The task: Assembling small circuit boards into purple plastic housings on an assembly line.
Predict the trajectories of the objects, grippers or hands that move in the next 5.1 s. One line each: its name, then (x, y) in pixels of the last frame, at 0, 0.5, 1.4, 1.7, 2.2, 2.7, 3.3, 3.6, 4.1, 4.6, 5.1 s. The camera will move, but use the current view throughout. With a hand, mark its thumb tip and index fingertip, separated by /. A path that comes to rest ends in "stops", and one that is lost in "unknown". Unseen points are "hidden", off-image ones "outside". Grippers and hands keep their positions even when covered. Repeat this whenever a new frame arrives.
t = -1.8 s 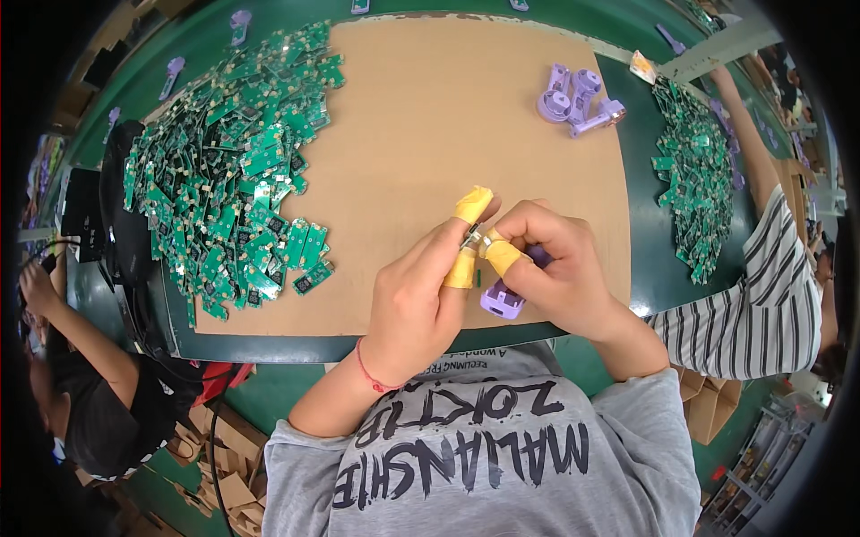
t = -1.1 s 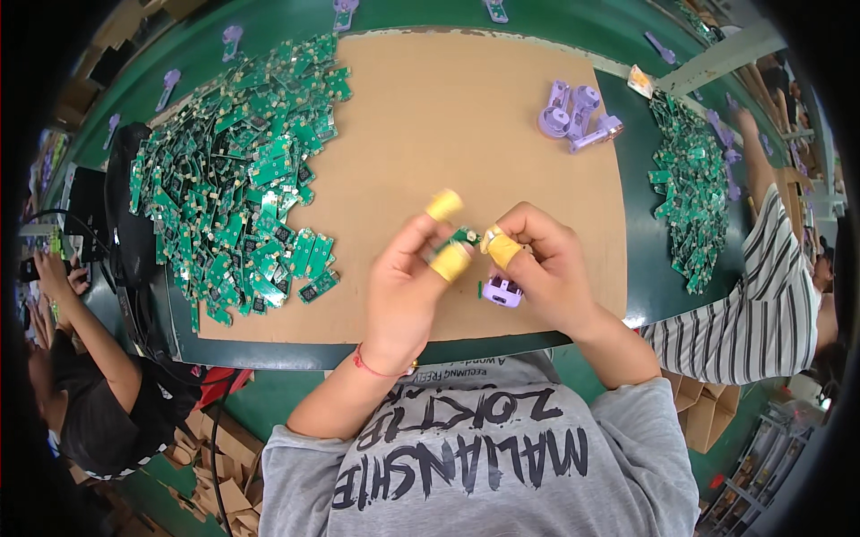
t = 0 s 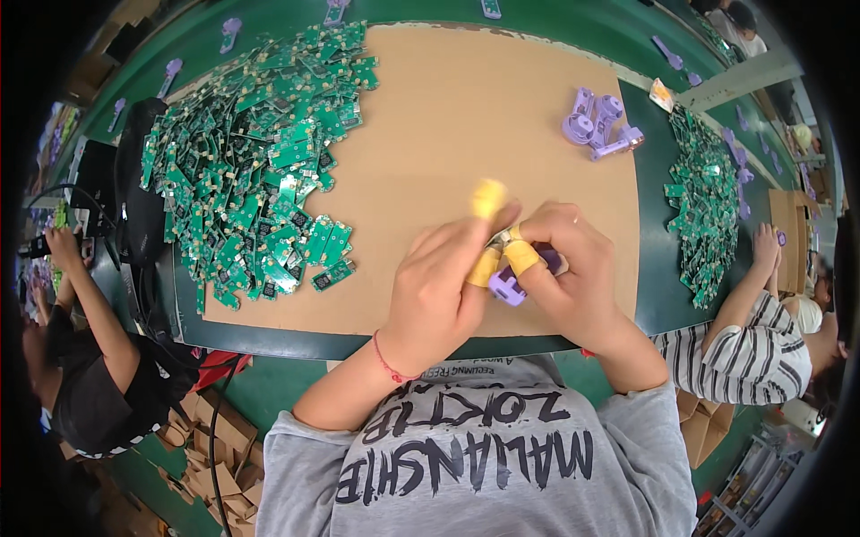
purple plastic fan housing: (513, 282) (503, 311) (500, 236) (494, 235) (481, 213) (517, 26) outside stops
purple plastic fan housing: (668, 54) (668, 54) (668, 54) (668, 54) (668, 54) (668, 54) (612, 21) (512, 13) (463, 247) (526, 273) (544, 322)
small green circuit board: (499, 240) (490, 284) (515, 270) (509, 272) (494, 241) (525, 43) (459, 3) stops
small green circuit board: hidden hidden hidden hidden hidden hidden hidden hidden (344, 233) (350, 226) (498, 248)
left hand: (483, 265)/(497, 214) (482, 249)/(510, 241) (493, 243)/(473, 173) (481, 234)/(465, 170) (477, 227)/(446, 157) (476, 207)/(422, 140) (475, 215)/(455, 163) (488, 228)/(481, 173) (334, 256)/(333, 221) (349, 238)/(357, 218) (477, 260)/(509, 217)
right hand: (515, 259)/(521, 245) (512, 301)/(511, 292) (520, 260)/(515, 233) (521, 257)/(515, 232) (489, 253)/(490, 252) (524, 45)/(528, 65) (615, 40)/(619, 31) (551, 48)/(535, 17) (506, 242)/(494, 232) (513, 236)/(510, 230) (520, 270)/(513, 267)

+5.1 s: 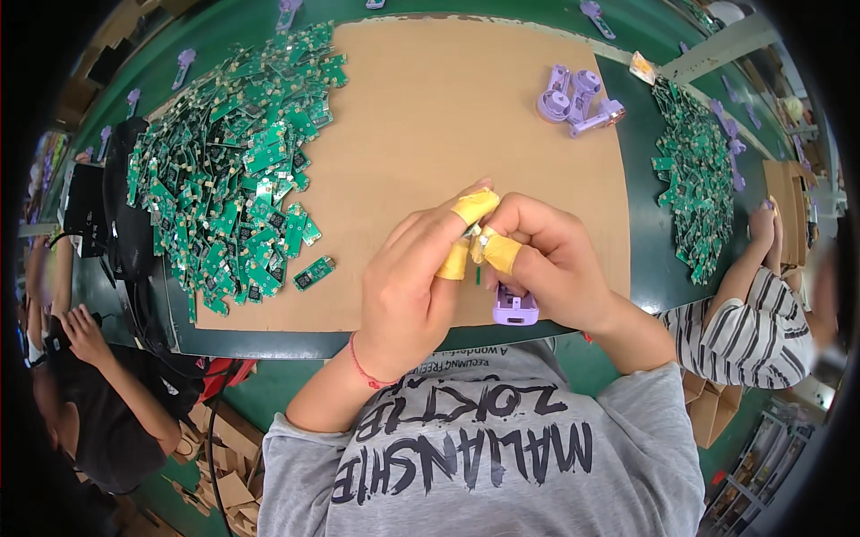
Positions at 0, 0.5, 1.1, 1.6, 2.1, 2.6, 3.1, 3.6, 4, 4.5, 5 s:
purple plastic fan housing: (516, 305) (531, 311) (477, 261) (471, 248) (454, 223) (450, 216) (416, 198) outside outside stops
purple plastic fan housing: hidden hidden (650, 30) (650, 30) (650, 30) (650, 30) (650, 30) (650, 30) (624, 16) (590, 1) (450, 230)
small green circuit board: (470, 232) (472, 253) (456, 210) (481, 187) (479, 255) (473, 255) (442, 77) (425, 5) (385, 4) stops
left hand: (450, 246)/(478, 199) (439, 261)/(473, 200) (441, 237)/(455, 209) (474, 240)/(458, 175) (449, 223)/(418, 158) (439, 215)/(416, 153) (463, 212)/(388, 140) (439, 201)/(398, 146) (425, 204)/(398, 152) (501, 252)/(505, 218) (299, 246)/(295, 207)
right hand: (494, 254)/(487, 250) (489, 247)/(485, 256) (489, 234)/(492, 220) (517, 209)/(498, 183) (486, 249)/(474, 219) (485, 243)/(470, 221) (458, 238)/(459, 227) (422, 2)/(436, 16) outside/(619, 3) (601, 11)/outside (484, 238)/(464, 225)

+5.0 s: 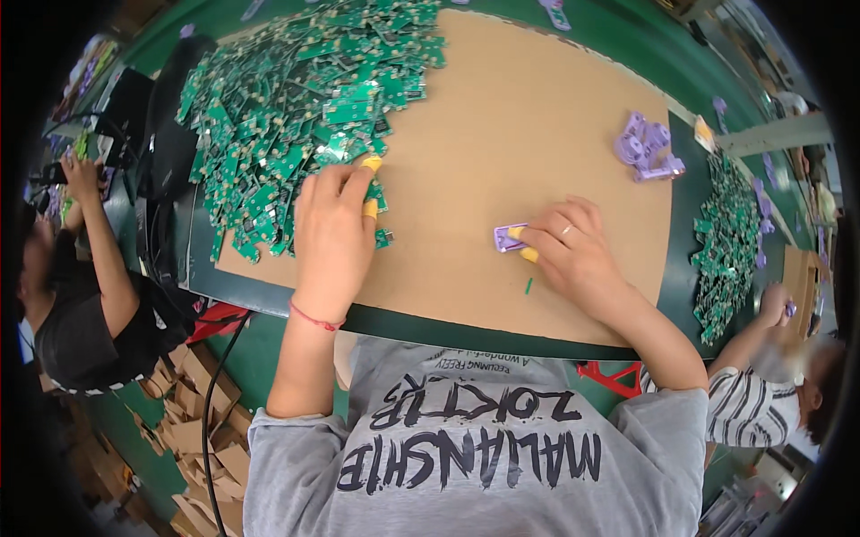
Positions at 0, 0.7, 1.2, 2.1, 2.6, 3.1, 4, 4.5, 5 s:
purple plastic fan housing: (512, 238) (565, 283) (571, 302) (577, 318) (582, 331) (576, 324) (598, 328) (588, 313) (541, 322)
small green circuit board: (375, 192) (524, 214) (580, 251) (578, 254) (577, 266) (554, 268) (564, 268) (562, 260) (559, 285)
left hand: (358, 211)/(368, 171) (509, 228)/(524, 199) (526, 259)/(567, 219) (510, 272)/(553, 219) (505, 281)/(557, 228) (490, 280)/(537, 221) (494, 278)/(545, 224) (499, 275)/(543, 227) (532, 249)/(560, 258)
right hand: (539, 254)/(527, 236) (557, 258)/(554, 248) (561, 273)/(565, 263) (558, 268)/(553, 266) (552, 279)/(551, 284) (531, 278)/(528, 279) (541, 287)/(540, 286) (541, 273)/(536, 274) (521, 324)/(535, 297)

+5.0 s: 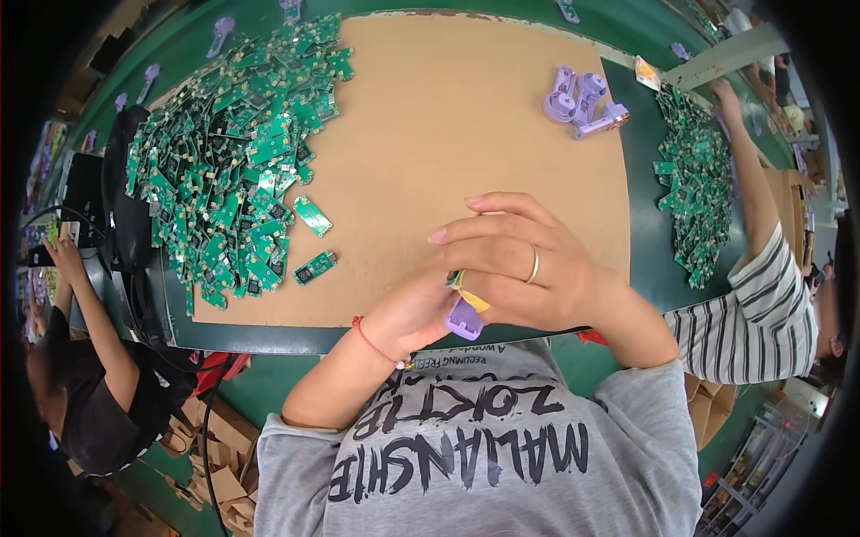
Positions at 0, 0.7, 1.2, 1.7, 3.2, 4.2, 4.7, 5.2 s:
purple plastic fan housing: (465, 317) (466, 232) (469, 225) (465, 219) outside stops
purple plastic fan housing: (680, 51) (680, 51) (680, 51) (680, 51) hidden (407, 264) (450, 297) (462, 301)
small green circuit board: (454, 279) (501, 264) (486, 261) (483, 256) outside stops
left hand: (470, 235)/(504, 236) (462, 230)/(437, 165) (461, 223)/(436, 158) (454, 221)/(433, 161) (446, 185)/(434, 147) (441, 267)/(437, 206) (304, 178)/(317, 158) (308, 198)/(321, 171)
right hand: (469, 315)/(472, 286) (502, 251)/(493, 223) (494, 249)/(487, 225) (492, 251)/(487, 231) (654, 46)/(657, 39) (485, 248)/(475, 235) (485, 263)/(477, 248) (483, 270)/(476, 259)

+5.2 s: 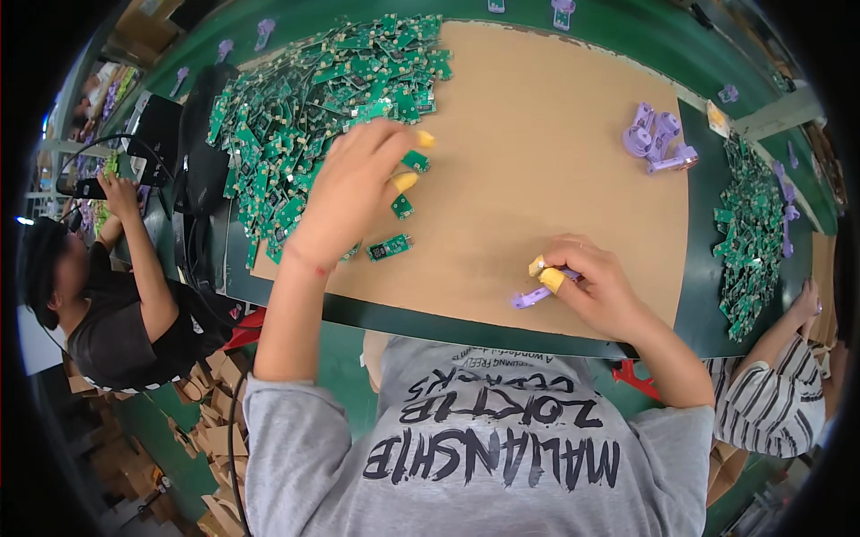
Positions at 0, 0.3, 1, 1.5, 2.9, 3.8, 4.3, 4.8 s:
purple plastic fan housing: (536, 294) (535, 297) (570, 307) (575, 299) (607, 291) (545, 263) (544, 259) (535, 230)
small green circuit board with black display: (388, 247) (397, 249) (498, 237) (539, 243) (545, 263) (561, 212) (555, 209) (551, 268)
left hand: (394, 181)/(411, 159) (387, 257)/(402, 234) (513, 249)/(508, 178) (520, 260)/(552, 212) (525, 258)/(559, 213) (529, 246)/(550, 231) (544, 256)/(542, 194) (528, 231)/(511, 166)
right hand: (546, 281)/(541, 268) (549, 280)/(543, 270) (555, 277)/(547, 268) (562, 275)/(560, 265) (566, 267)/(555, 290) (553, 260)/(557, 250) (567, 245)/(569, 222) (554, 270)/(552, 230)

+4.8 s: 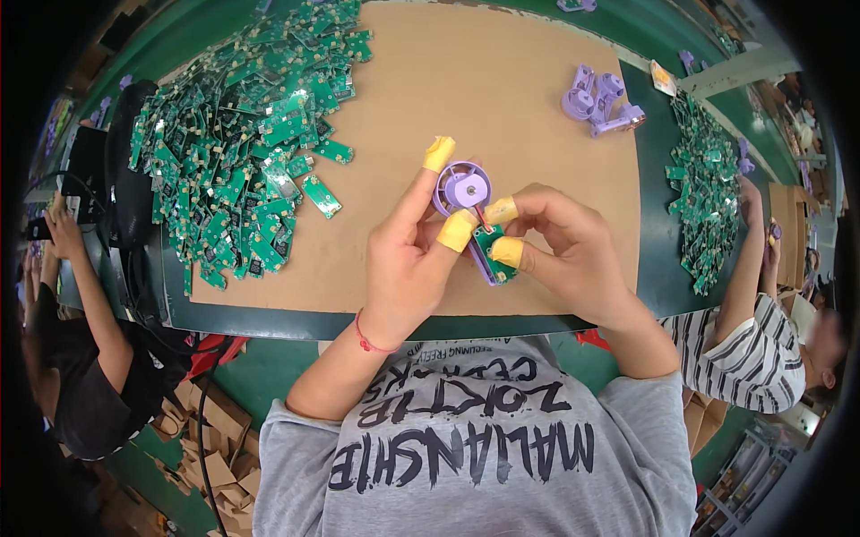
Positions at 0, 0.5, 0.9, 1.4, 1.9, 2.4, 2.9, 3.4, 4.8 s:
purple plastic fan housing: (472, 217) (479, 215) (479, 212) (453, 184) outside outside stops
purple plastic fan housing: hidden hidden (693, 58) (693, 58) (693, 58) (684, 43) (676, 30) (466, 209) (530, 284)
small green circuit board with black display: (496, 254) (494, 249) (490, 249) (462, 49) outside outside stops
left hand: (466, 213)/(441, 145) (468, 213)/(446, 145) (468, 212)/(454, 146) (479, 212)/(419, 131) (465, 208)/(420, 137) (436, 196)/(425, 148) (484, 208)/(479, 159) (328, 163)/(305, 117) (464, 239)/(498, 191)
right hand: (501, 253)/(493, 209) (505, 239)/(498, 210) (503, 241)/(497, 217) (474, 237)/(473, 224) outside/(456, 14) (660, 38)/(667, 35) (677, 41)/(683, 38) (501, 224)/(491, 210) (511, 232)/(502, 251)

